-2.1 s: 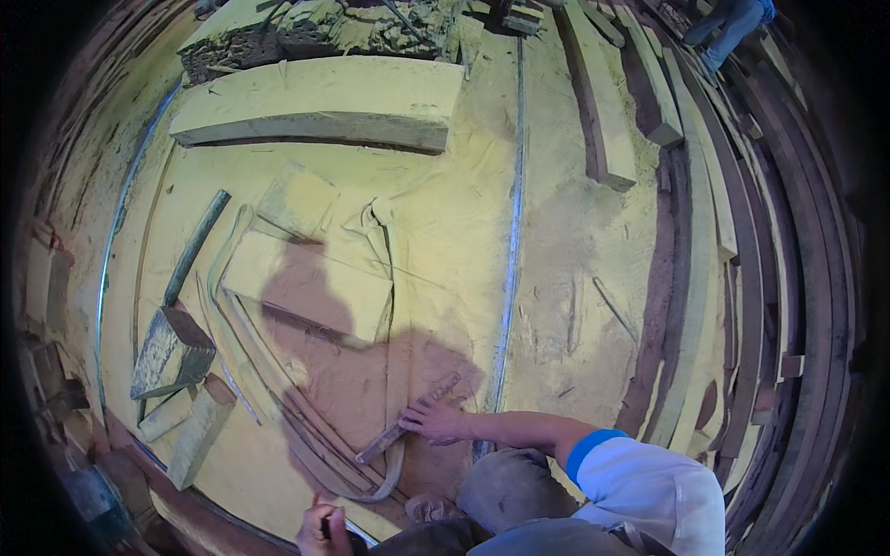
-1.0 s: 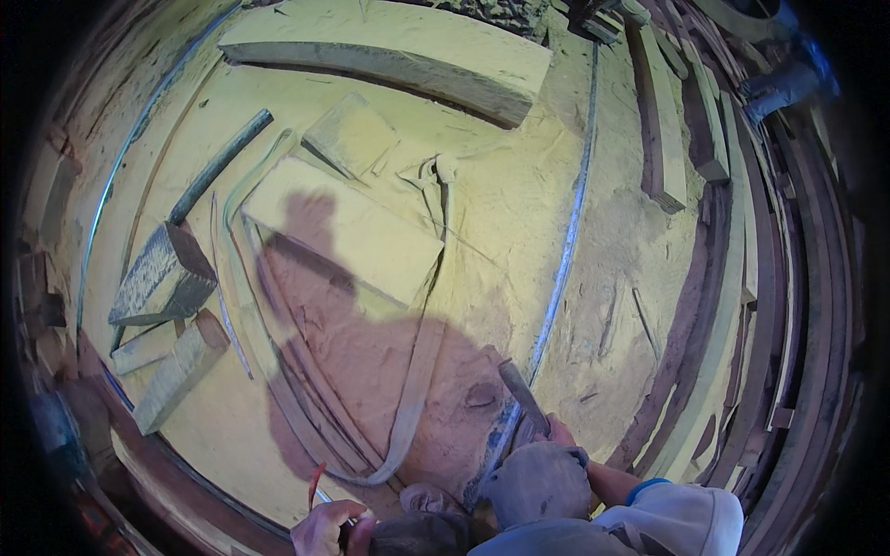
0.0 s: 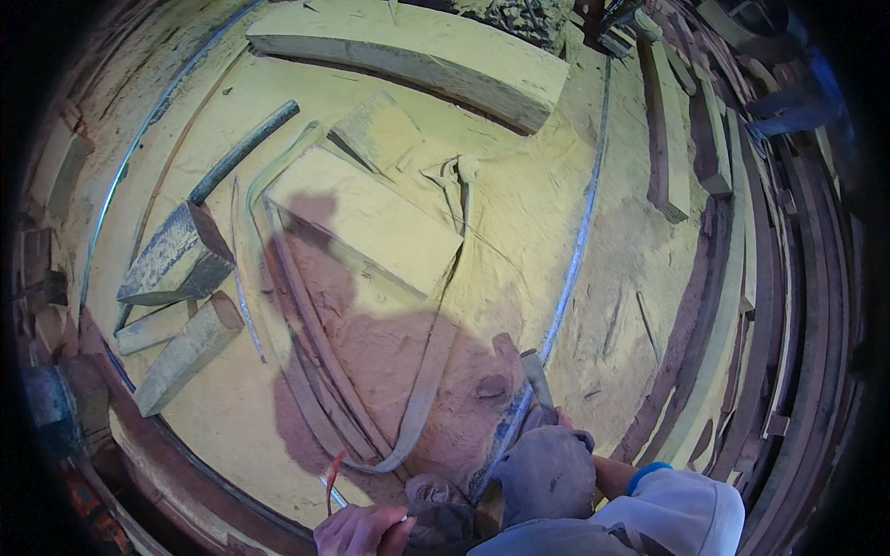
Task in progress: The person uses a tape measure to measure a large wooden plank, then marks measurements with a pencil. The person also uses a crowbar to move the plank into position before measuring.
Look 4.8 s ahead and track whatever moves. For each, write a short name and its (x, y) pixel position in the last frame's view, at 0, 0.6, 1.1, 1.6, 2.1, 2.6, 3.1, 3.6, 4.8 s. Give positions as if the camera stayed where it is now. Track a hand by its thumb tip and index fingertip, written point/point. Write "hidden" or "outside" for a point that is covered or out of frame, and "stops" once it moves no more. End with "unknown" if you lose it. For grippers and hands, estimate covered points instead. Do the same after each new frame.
tapered wooden stick: (540, 388) (542, 390) (528, 406) (542, 384) (592, 414) (598, 366) (578, 367) (570, 348) (703, 509)
black tape measure: hidden hidden hidden (381, 390) (402, 370) (386, 373) (386, 375) (377, 382) outside
red pencil: (332, 480) (344, 480) (355, 464) hidden hidden hidden hidden hidden hidden
left hand: (410, 520)/(400, 513) (414, 521)/(408, 515) (387, 494)/(380, 484) (395, 344)/(387, 342) (420, 328)/(416, 326) (399, 333)/(394, 331) (399, 335)/(395, 333) (388, 340)/(382, 338) (258, 543)/(254, 539)
right hand: (541, 426)/(551, 415) (542, 429)/(553, 416) (531, 423)/(538, 412) (547, 413)/(550, 405) (593, 413)/(594, 391) (591, 380)/(588, 367) (571, 382)/(579, 376) (561, 368)/(566, 358) (712, 515)/(692, 504)

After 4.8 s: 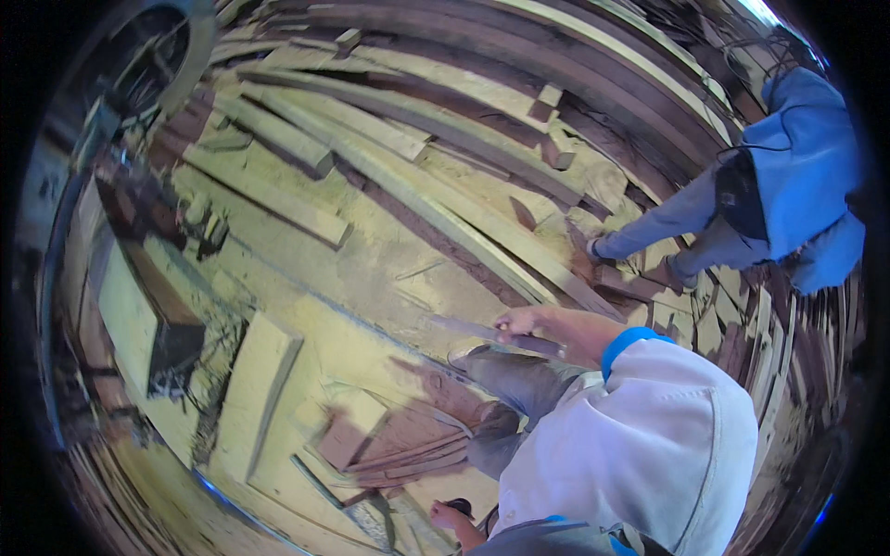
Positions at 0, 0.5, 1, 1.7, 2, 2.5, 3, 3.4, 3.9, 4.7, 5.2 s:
tapered wooden stick: (501, 336) (523, 254) (569, 190) (670, 100) (700, 86) (686, 66) (690, 71) (619, 26) (645, 34) (639, 29) (636, 26)
black tape measure: (458, 512) (392, 443) (376, 290) (435, 94) (500, 46) (592, 3) outside outside outside outside outside
small white chalk piece: hidden hidden hidden (439, 81) (506, 41) (585, 7) outside hidden hidden outside hidden
left hand: (438, 502)/(443, 503) (391, 420)/(388, 418) (382, 261)/(381, 268) (442, 82)/(442, 84) (506, 40)/(506, 42) (588, 5)/(583, 8) outside outside outside outside outside
right hand: (499, 342)/(500, 335) (531, 275)/(534, 273) (568, 196)/(566, 202) (663, 110)/(664, 116) (700, 89)/(697, 99) (682, 73)/(690, 75) (688, 78)/(695, 81) (626, 34)/(627, 33) (638, 37)/(639, 39) (615, 27)/(616, 28) (619, 27)/(620, 29)

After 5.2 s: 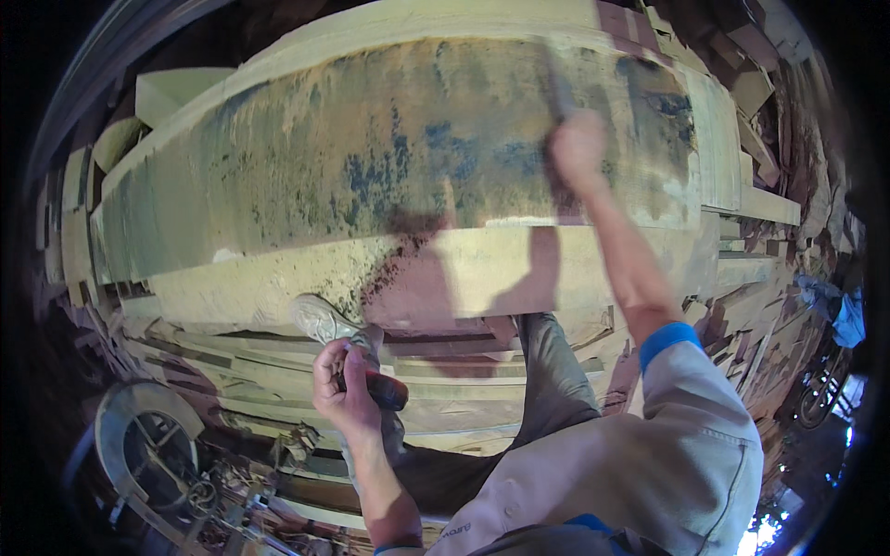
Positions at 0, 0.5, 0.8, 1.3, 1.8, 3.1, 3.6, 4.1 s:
tapered wooden stick: (559, 95) (386, 135) (481, 124) (561, 64) (259, 180) (459, 100) (159, 241) (170, 189)
black tape measure: (382, 391) (394, 517) (491, 500) (497, 495) (351, 460) hidden (256, 441) (266, 469)
left hand: (353, 351)/(346, 339) (361, 513)/(358, 510) (460, 497)/(462, 495) (474, 485)/(475, 484) (338, 443)/(339, 440) (290, 431)/(292, 429) (249, 424)/(251, 423) (258, 449)/(263, 450)
right hand: (522, 146)/(525, 141) (427, 190)/(424, 162) (525, 142)/(530, 115) (569, 113)/(587, 103) (287, 208)/(285, 194) (452, 140)/(470, 137) (167, 252)/(166, 241) (180, 215)/(181, 207)

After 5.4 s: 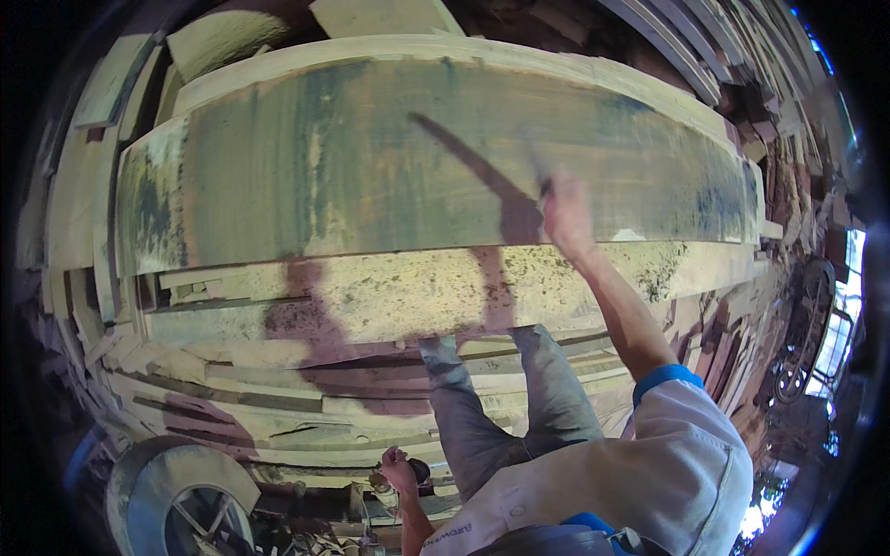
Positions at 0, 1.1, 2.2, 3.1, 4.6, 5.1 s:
tapered wooden stick: (538, 167) (268, 197) (457, 104) (208, 208) (166, 136) (140, 192)
black tape measure: (416, 473) (421, 473) (376, 463) (285, 447) (298, 435) (303, 440)
left hand: (400, 453)/(397, 449) (401, 452)/(401, 448) (359, 439)/(354, 435) (276, 423)/(276, 419) (289, 413)/(291, 410) (295, 419)/(296, 416)
right hand: (555, 195)/(563, 168) (310, 189)/(317, 167) (471, 138)/(487, 126) (249, 221)/(257, 212) (189, 156)/(195, 147) (169, 183)/(169, 172)

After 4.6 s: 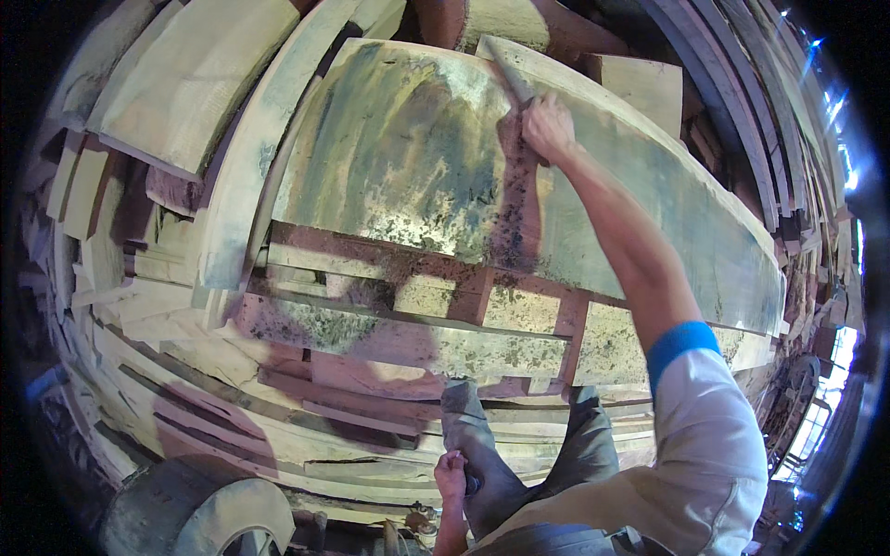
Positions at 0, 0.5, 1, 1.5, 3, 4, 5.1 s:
tapered wooden stick: (517, 82) (388, 110) (432, 127) (583, 114) (634, 276) (720, 346) (719, 343)
black tape measure: (470, 481) (472, 485) (466, 484) (461, 484) (455, 460) (766, 390) (752, 403)
left hand: (459, 457)/(458, 453) (461, 463)/(460, 459) (457, 461)/(456, 457) (453, 460)/(452, 456) (465, 434)/(462, 430) (767, 371)/(765, 370) (770, 369)/(760, 357)
right hand: (517, 126)/(524, 122) (447, 133)/(449, 119) (477, 156)/(478, 141) (585, 161)/(594, 154) (665, 309)/(668, 299) (725, 361)/(719, 362) (759, 345)/(754, 338)

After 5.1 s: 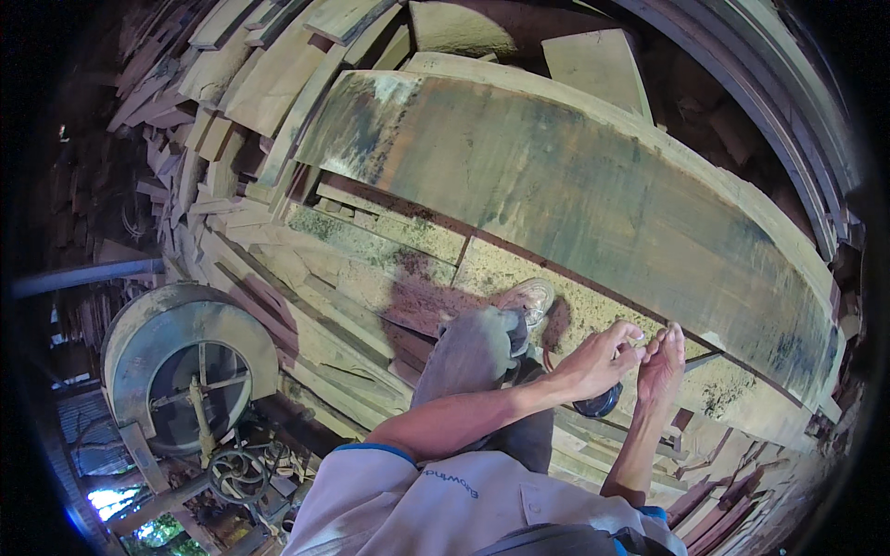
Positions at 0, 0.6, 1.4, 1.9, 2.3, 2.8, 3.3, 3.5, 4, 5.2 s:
black tape measure: (597, 396) (636, 378) (469, 215) (413, 172) (376, 149) (331, 119) (324, 113) (337, 122) (388, 196) (472, 320)
small white chalk piece: (644, 343) (680, 323) (465, 152) (464, 129) (420, 122) (408, 76) hidden hidden hidden hidden
left hand: (642, 356)/(638, 336) (684, 331)/(679, 317) (469, 150)/(475, 155) (409, 110)/(411, 126) (379, 96)/(389, 105) (338, 83)/(349, 92) (330, 78)/(342, 86) (344, 85)/(350, 93) (414, 144)/(388, 128) (505, 324)/(487, 323)
right hand: (671, 336)/(669, 326) (667, 365)/(670, 358) (526, 190)/(508, 200) (467, 130)/(459, 132) (423, 112)/(423, 117) (409, 78)/(412, 78) (393, 114)/(394, 114) (380, 169)/(381, 173) (415, 167)/(414, 158) (618, 341)/(601, 336)

